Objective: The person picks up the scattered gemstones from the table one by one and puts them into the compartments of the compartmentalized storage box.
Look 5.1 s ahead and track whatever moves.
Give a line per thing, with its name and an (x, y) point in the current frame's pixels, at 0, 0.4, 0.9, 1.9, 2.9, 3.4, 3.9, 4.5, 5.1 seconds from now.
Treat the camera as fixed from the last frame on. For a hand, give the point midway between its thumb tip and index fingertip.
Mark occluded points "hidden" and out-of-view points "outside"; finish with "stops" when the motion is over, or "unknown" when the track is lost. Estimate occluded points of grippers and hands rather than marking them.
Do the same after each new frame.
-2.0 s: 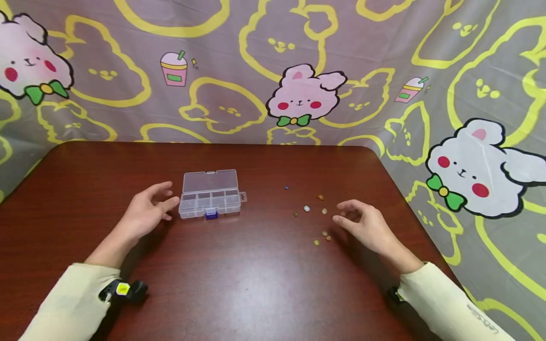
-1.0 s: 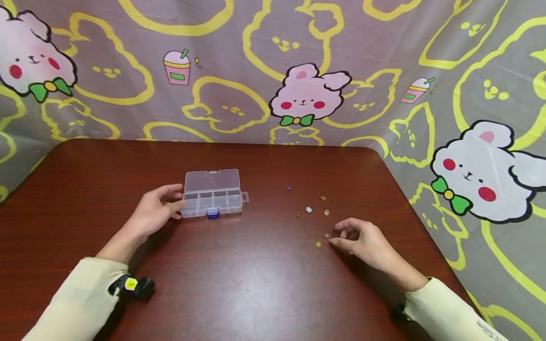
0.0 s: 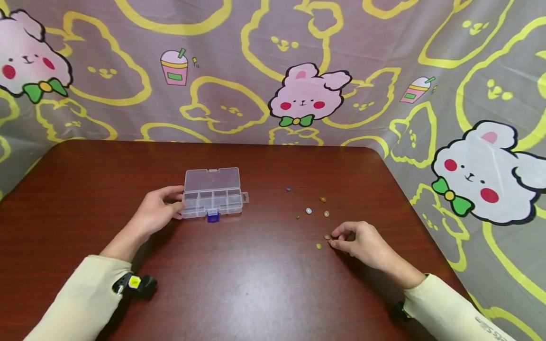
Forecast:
small tan gemstone: (330, 241) (329, 239) (330, 239) (321, 229) (299, 220) (289, 215) (279, 211) (271, 207) (258, 204)
right hand: (332, 241) (331, 242) (331, 242) (322, 233) (300, 224) (289, 218) (280, 214) (271, 209) (258, 207)

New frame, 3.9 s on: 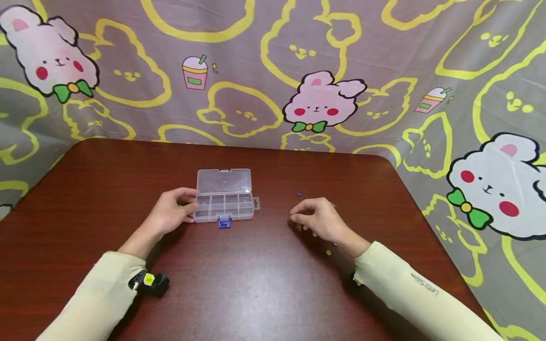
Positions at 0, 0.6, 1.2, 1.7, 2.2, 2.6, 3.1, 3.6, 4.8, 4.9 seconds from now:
small tan gemstone: (291, 215) (282, 210) (270, 207) (261, 204) (254, 203) (250, 203) (247, 203) (246, 205) hidden hidden
right hand: (291, 218) (283, 213) (270, 210) (261, 208) (253, 206) (249, 206) (247, 206) (246, 207) (251, 210) (253, 210)

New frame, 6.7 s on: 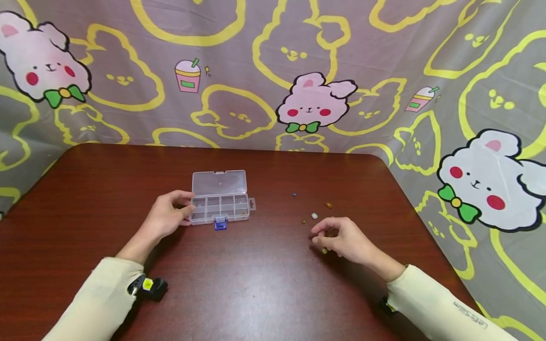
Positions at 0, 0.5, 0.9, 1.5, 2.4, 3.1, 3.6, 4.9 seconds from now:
right hand: (313, 239) (320, 246) (322, 249) (323, 251) (324, 250) (324, 250) (322, 249) (319, 249)

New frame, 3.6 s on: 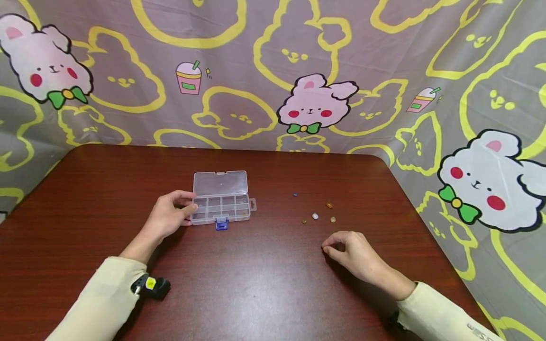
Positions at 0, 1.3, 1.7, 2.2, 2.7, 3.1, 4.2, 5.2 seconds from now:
yellow-green gemstone: (323, 247) (320, 246) (314, 243) (302, 238) (290, 230) (279, 223) (252, 214) (229, 206)
right hand: (323, 250) (320, 249) (314, 246) (302, 241) (290, 233) (279, 226) (252, 216) (228, 208)

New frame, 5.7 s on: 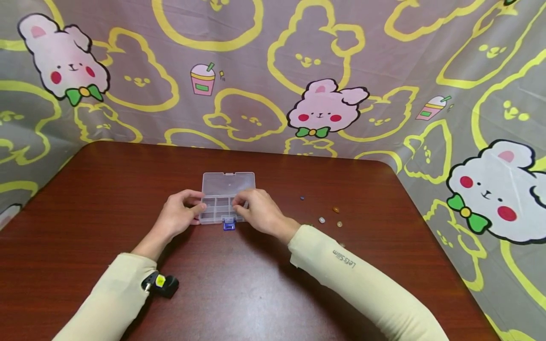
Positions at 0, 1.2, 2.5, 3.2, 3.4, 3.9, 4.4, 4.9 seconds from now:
right hand: (232, 207) (235, 209) (273, 225) (304, 235) (314, 239) (329, 244) (339, 249) (342, 248)

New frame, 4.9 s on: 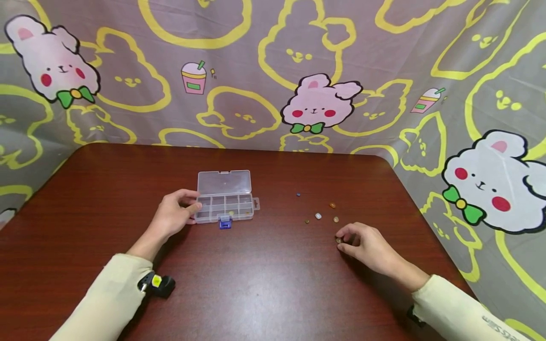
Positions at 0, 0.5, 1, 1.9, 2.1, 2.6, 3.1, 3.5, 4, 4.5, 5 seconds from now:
small gray-beige gemstone: (339, 241) (339, 240) (338, 239) (331, 239) (326, 237) (310, 233) (296, 229) (286, 225) (269, 218) (254, 214) (242, 210)
right hand: (338, 243) (339, 243) (339, 243) (332, 242) (326, 240) (310, 236) (296, 231) (285, 227) (268, 221) (252, 217) (241, 213)

